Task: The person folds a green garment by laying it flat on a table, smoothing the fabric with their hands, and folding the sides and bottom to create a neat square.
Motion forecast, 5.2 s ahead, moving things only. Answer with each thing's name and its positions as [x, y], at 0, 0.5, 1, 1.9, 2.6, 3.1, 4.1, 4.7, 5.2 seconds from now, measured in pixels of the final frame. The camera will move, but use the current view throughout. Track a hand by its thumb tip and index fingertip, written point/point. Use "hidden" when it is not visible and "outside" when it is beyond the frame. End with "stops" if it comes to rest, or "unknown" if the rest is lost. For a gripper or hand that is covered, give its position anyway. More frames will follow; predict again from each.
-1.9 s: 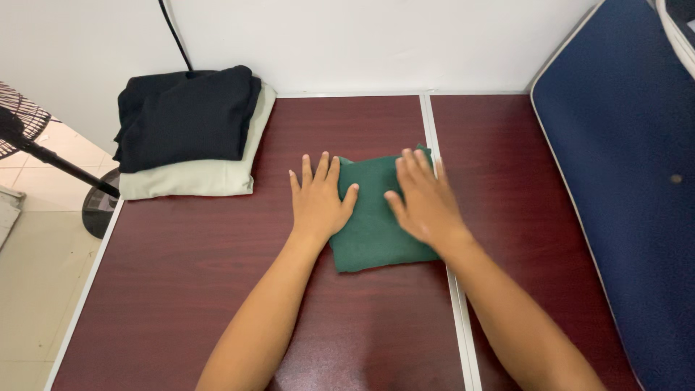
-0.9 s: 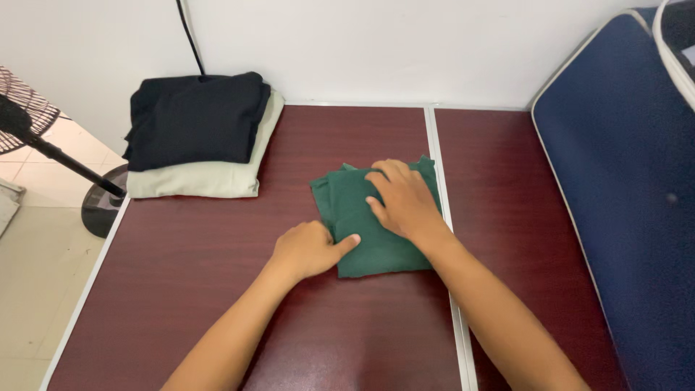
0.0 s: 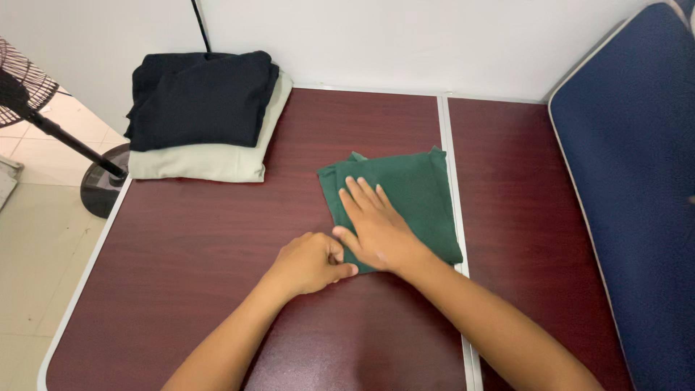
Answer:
left hand: [353, 274]/[333, 279] [354, 274]/[333, 279] [411, 228]/[394, 177] [362, 180]/[338, 181] [357, 168]/[349, 163] [343, 166]/[341, 165] [363, 180]/[347, 189] [374, 180]/[358, 164] [381, 202]/[363, 158]
right hand: [337, 231]/[343, 191] [401, 184]/[413, 148] [374, 223]/[377, 183] [430, 186]/[438, 178] [432, 173]/[440, 172] [435, 170]/[441, 174] [439, 173]/[441, 173] [410, 188]/[420, 165] [411, 185]/[424, 154]

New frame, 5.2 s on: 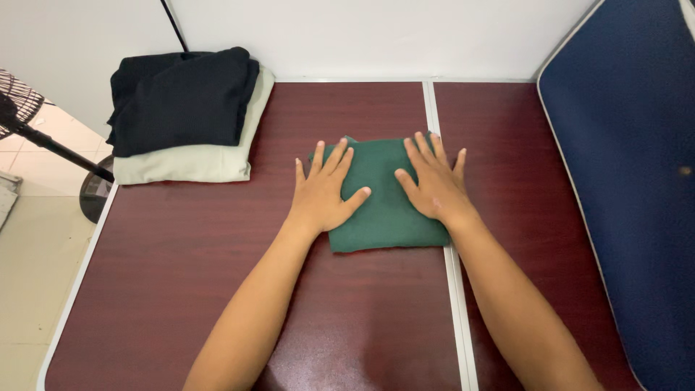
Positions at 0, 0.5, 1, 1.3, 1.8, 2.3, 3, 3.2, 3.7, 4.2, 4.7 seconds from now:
folded green shirt: [383, 193] [386, 194] [387, 194] [401, 187] [495, 150] [431, 166] [403, 184] [403, 190] [407, 225] stops
left hand: [368, 193]/[348, 149] [363, 192]/[344, 147] [362, 188]/[336, 144] [357, 177]/[318, 139] [354, 179]/[323, 144] [338, 171]/[341, 170] [350, 185]/[343, 170] [350, 185]/[343, 171] [348, 174]/[339, 164] [343, 163]/[338, 157] [354, 166]/[346, 148]
right hand: [399, 174]/[412, 141] [412, 187]/[452, 184] [412, 182]/[412, 177] [433, 174]/[422, 164] [532, 137]/[527, 108] [388, 182]/[387, 160] [397, 180]/[398, 143] [408, 177]/[416, 137] [449, 174]/[454, 158] [460, 158]/[460, 165] [467, 155]/[466, 159]

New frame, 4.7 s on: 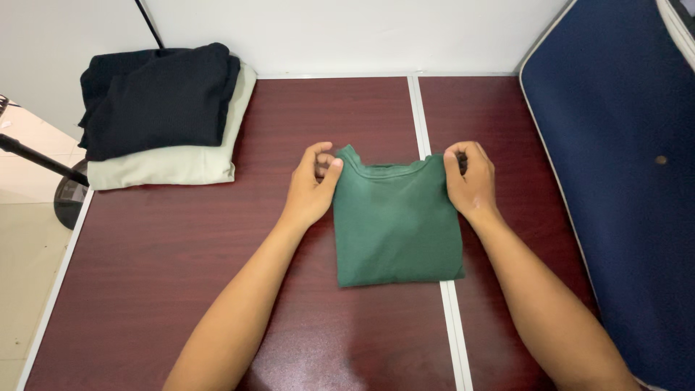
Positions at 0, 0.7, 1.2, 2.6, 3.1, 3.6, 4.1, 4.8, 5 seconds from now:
folded green shirt: [395, 222] [395, 216] [396, 216] [397, 216] [396, 213] [397, 203] [356, 171] stops
left hand: [340, 163]/[332, 145] [331, 156]/[328, 146] [336, 159]/[332, 158] [334, 151]/[322, 141] [401, 218]/[391, 167] [388, 198]/[372, 151] [346, 168]/[314, 130] stops
right hand: [452, 150]/[451, 153] [445, 149]/[458, 153] [442, 151]/[450, 158] [461, 150]/[477, 140] [387, 213]/[396, 165] [446, 162]/[464, 122] [420, 193]/[428, 197] [424, 201]/[434, 202] [377, 198]/[380, 168]

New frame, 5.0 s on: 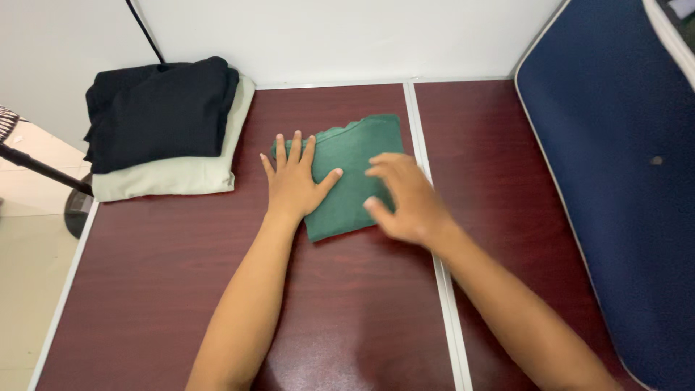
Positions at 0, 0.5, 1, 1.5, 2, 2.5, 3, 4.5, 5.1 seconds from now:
folded green shirt: [351, 177] [349, 177] [350, 175] [349, 179] [362, 187] stops
left hand: [341, 173]/[310, 138] [340, 173]/[309, 138] [356, 173]/[329, 141] [349, 180]/[324, 149] [338, 173]/[315, 139] [360, 190]/[350, 153] [387, 206]/[382, 166] [333, 173]/[328, 146] [372, 206]/[369, 166]
right hand: [370, 204]/[372, 175] [385, 192]/[390, 157] [371, 207]/[367, 172] [376, 203]/[364, 180] [385, 216]/[388, 201] [396, 184]/[404, 146] [377, 201]/[383, 159] [425, 167]/[431, 135] [387, 210]/[376, 180]

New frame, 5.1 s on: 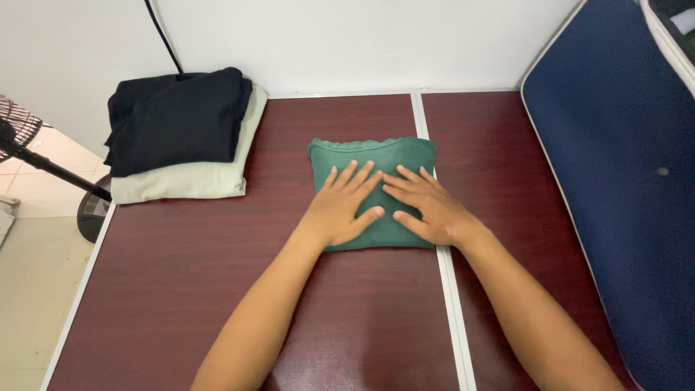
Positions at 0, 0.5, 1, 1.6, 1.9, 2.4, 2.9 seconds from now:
left hand: [381, 212]/[378, 172] [375, 200]/[375, 171] [381, 211]/[385, 182] [378, 202]/[381, 178] [374, 207]/[376, 177] [379, 200]/[371, 167] [356, 191]/[347, 160]
right hand: [396, 215]/[385, 186] [398, 214]/[391, 182] [393, 238]/[382, 197] [390, 243]/[385, 218] [412, 219]/[410, 196] [392, 221]/[390, 186] [401, 206]/[407, 161]

